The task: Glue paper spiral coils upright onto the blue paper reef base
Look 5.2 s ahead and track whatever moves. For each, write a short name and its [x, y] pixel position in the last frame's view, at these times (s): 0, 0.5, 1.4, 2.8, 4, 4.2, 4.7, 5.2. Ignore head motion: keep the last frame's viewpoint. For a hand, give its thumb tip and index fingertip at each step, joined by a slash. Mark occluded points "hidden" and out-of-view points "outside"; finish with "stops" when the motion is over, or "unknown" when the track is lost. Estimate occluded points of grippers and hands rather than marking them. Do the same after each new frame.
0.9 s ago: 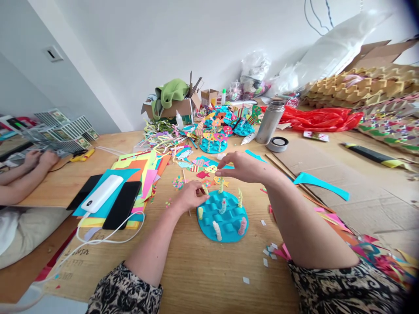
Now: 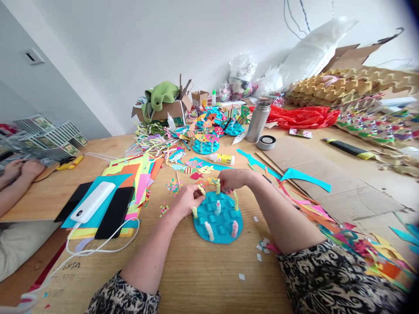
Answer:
left hand: [204, 197]/[204, 195] [207, 195]/[205, 196] [209, 197]/[206, 189] [206, 190]/[204, 190] [205, 186]/[203, 188] stops
right hand: [225, 194]/[226, 195] [219, 197]/[223, 194] [225, 198]/[224, 192] [205, 179]/[206, 184] [204, 180]/[206, 185] [205, 180]/[205, 185] [203, 177]/[205, 183] [201, 178]/[204, 183]

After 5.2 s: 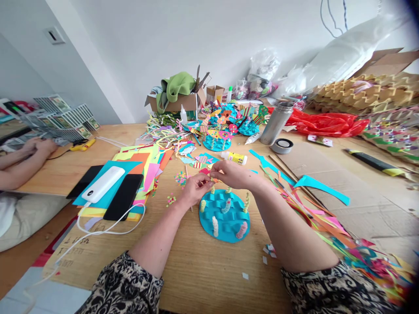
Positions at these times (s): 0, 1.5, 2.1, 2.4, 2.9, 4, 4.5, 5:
left hand: [216, 183]/[212, 186] [217, 192]/[214, 181] [214, 193]/[214, 192] [215, 193]/[213, 191] [206, 172]/[203, 161] [215, 235]/[212, 233] stops
right hand: [213, 174]/[214, 180] [227, 158]/[223, 160] [234, 161]/[231, 164] [236, 158]/[235, 163] [267, 117]/[264, 142] [252, 240]/[243, 237] [254, 236]/[246, 228] [215, 229]/[210, 229]

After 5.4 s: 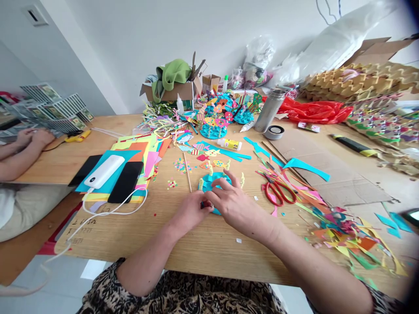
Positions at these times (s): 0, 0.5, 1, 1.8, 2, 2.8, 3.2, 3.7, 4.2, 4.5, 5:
blue round paper reef base: [213, 186] [213, 186] [213, 186] [213, 186] [213, 186] [213, 186] [225, 193] [223, 190] [226, 184] [232, 183] [241, 181]
white paper spiral coil: [209, 205] hidden hidden hidden [212, 204] [212, 202] [237, 168] stops
left hand: [209, 206]/[209, 208] [205, 206]/[206, 210] [206, 206]/[207, 209] [210, 207]/[209, 208] [211, 208]/[210, 210] [214, 211]/[214, 205] [215, 210]/[208, 206] [207, 206]/[196, 205] [209, 205]/[203, 203] [214, 209]/[208, 205] [226, 207]/[218, 204]
right hand: [213, 201]/[209, 203] [207, 207]/[208, 210] [210, 204]/[209, 207] [212, 203]/[209, 210] [215, 194]/[212, 197] [246, 202]/[245, 202] [243, 208]/[245, 202] [242, 207]/[244, 201] [242, 203]/[248, 199] [249, 202]/[253, 197] [258, 201]/[262, 196]

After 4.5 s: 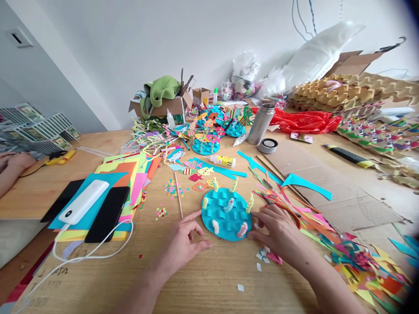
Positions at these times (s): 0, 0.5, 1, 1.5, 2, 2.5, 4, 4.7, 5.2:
blue round paper reef base: [227, 215] [236, 211] [244, 200] [245, 194] [241, 197] stops
orange paper fish: [198, 187] [198, 187] [198, 187] [198, 187] [198, 187] [198, 187] [195, 195] [197, 199] [185, 234]
left hand: [209, 244]/[202, 240] [223, 243]/[214, 237] [230, 224]/[223, 221] [237, 207]/[231, 206] [184, 203]/[187, 194] [186, 210]/[189, 205] [178, 200]/[182, 197] [178, 200]/[183, 199] [173, 197]/[177, 194]
right hand: [249, 231]/[252, 224] [258, 228]/[262, 222] [263, 219]/[266, 212] [263, 209]/[268, 206] [288, 201]/[287, 201] [276, 208]/[271, 202] [200, 198]/[198, 195] [203, 199]/[198, 194] [186, 242]/[190, 237]

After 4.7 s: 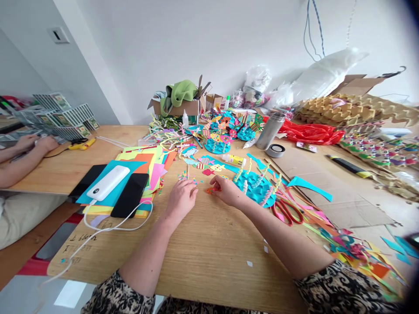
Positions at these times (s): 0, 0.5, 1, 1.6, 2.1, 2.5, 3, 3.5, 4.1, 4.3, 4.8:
orange paper fish: [210, 190] [201, 218] [205, 219] stops
golden yellow paper fish: [224, 178] [224, 178] [222, 178] [219, 177] [223, 221] [227, 219] stops
red paper fish: [208, 172] [208, 172] [208, 172] [208, 172] [208, 172] [208, 172] [209, 172] [215, 204] [232, 243] stops
right hand: [216, 191]/[211, 186] [202, 224]/[205, 221] [221, 179]/[220, 180] [223, 179]/[220, 181] [217, 215]/[222, 218] [204, 173]/[202, 166] [206, 171]/[207, 167] [217, 201]/[217, 205] [227, 216]/[227, 213] [220, 177]/[216, 172] [217, 170]/[216, 166]

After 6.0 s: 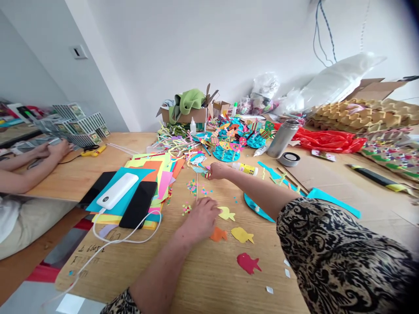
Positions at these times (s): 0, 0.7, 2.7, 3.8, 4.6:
green paper fish with striped face: [208, 174] [220, 191] [240, 213] stops
pink paper fish with blue pattern: [216, 169] [216, 169] [208, 168] [195, 220] [200, 220]
left hand: [212, 218]/[223, 213] [208, 216]/[213, 218] [195, 204]/[198, 200] [189, 194]/[194, 192] [188, 194]/[192, 193]
right hand: [207, 175]/[208, 171] [226, 190]/[224, 191] [206, 168]/[206, 163] [198, 225]/[199, 224] [197, 170]/[198, 167]

